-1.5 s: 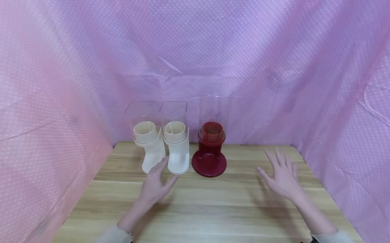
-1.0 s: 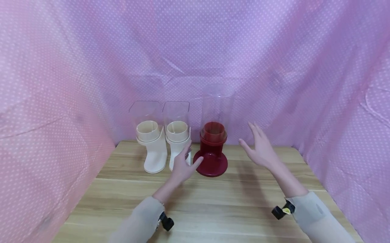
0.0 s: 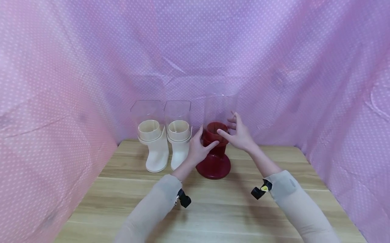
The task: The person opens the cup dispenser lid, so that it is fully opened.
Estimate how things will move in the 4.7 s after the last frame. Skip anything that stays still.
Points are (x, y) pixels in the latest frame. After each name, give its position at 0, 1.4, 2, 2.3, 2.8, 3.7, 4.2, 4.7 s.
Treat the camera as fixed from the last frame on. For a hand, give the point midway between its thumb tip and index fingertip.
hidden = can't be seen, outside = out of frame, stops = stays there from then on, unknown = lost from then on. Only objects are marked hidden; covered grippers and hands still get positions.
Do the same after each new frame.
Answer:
dark red cup dispenser base: (215, 150) (222, 175) (221, 184) (220, 185) (220, 185) (218, 184) stops
round clear dispenser cover: (219, 116) (232, 132) (228, 141) (227, 141) stops
left hand: (210, 133) (211, 156) (209, 165) (208, 165) (211, 159) (211, 163) stops
right hand: (224, 121) (235, 143) (233, 153) (232, 153) (235, 157) (231, 154) (233, 154) (229, 150)

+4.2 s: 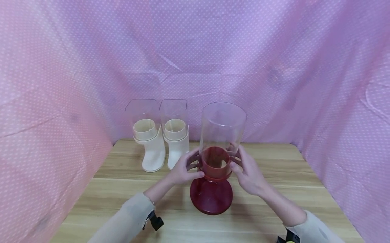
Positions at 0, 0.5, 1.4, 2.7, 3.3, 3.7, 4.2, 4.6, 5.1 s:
round clear dispenser cover: (221, 139) (220, 138) (220, 138) (223, 142) (226, 137) (246, 120) (269, 108) (266, 108) (259, 123)
left hand: (204, 162) (205, 163) (206, 164) (212, 168) stops
right hand: (227, 152) (224, 149) (223, 148) (223, 136) (230, 123) (253, 105) (272, 96) (270, 104) (262, 115)

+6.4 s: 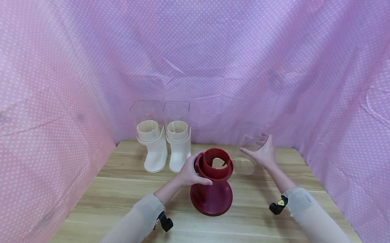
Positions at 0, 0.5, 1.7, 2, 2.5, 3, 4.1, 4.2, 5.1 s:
dark red cup dispenser base: (213, 182) (213, 183) (215, 183) (215, 183) (214, 182) (212, 181) (216, 151) stops
left hand: (211, 168) (209, 161) (220, 159) (221, 158) (220, 158) (217, 158) (217, 131) (217, 131) (187, 106)
right hand: (252, 141) (254, 141) (255, 133) (255, 134) (254, 134) (254, 134) (254, 134) (254, 134) (231, 115)

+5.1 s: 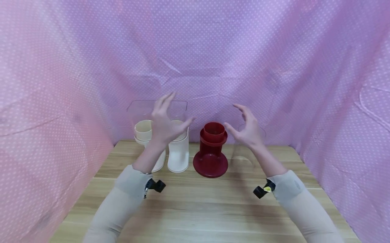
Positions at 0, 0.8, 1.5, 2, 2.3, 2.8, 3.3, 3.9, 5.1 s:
cream cup dispenser base: (178, 148) (177, 147) (186, 160) (210, 175) (213, 182) (213, 187) (214, 188) (212, 186) (211, 183)
squarish clear dispenser cover: (175, 119) (175, 120) (186, 125) (212, 141) (215, 148) (216, 154) (218, 157) (216, 154) (215, 152)
left hand: (184, 105) (167, 119) (176, 124) (200, 143) (204, 151) (205, 158) (198, 151) (199, 155) (197, 157)
right hand: (228, 114) (185, 118) (196, 125) (223, 144) (227, 152) (228, 158) (236, 156) (234, 151) (231, 147)

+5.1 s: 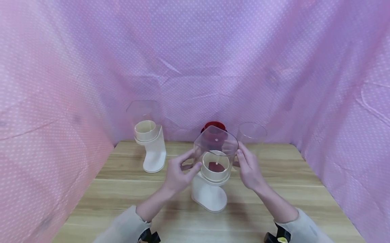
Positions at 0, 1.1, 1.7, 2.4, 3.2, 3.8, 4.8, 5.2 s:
squarish clear dispenser cover: (216, 152) (218, 153) (218, 154) (218, 151) (214, 150) (216, 153) (272, 117) (286, 120)
left hand: (198, 157) (198, 161) (201, 164) (208, 166) (205, 168) (206, 168) (210, 169) (210, 168)
right hand: (231, 146) (235, 151) (236, 138) (204, 148) (202, 146) (203, 150) (280, 93) (300, 94)

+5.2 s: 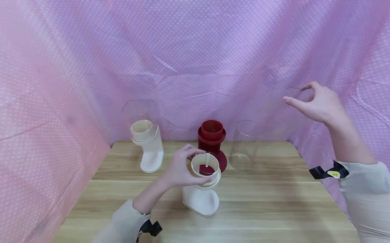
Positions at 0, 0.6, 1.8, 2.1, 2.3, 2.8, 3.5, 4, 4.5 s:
cream cup dispenser base: (202, 186) (195, 182) (193, 181) (192, 181) (191, 180) (179, 159) (178, 146) (178, 145) (177, 143)
squarish clear dispenser cover: (283, 119) (283, 129) (271, 151) (269, 153) stops
left hand: (207, 168) (200, 164) (196, 161) (195, 162) (193, 161) (179, 138) (176, 126) (175, 125) (154, 103)
right hand: (297, 92) (297, 102) (270, 135) (268, 137) (271, 135) (271, 141) (272, 142) (272, 141) (255, 117)

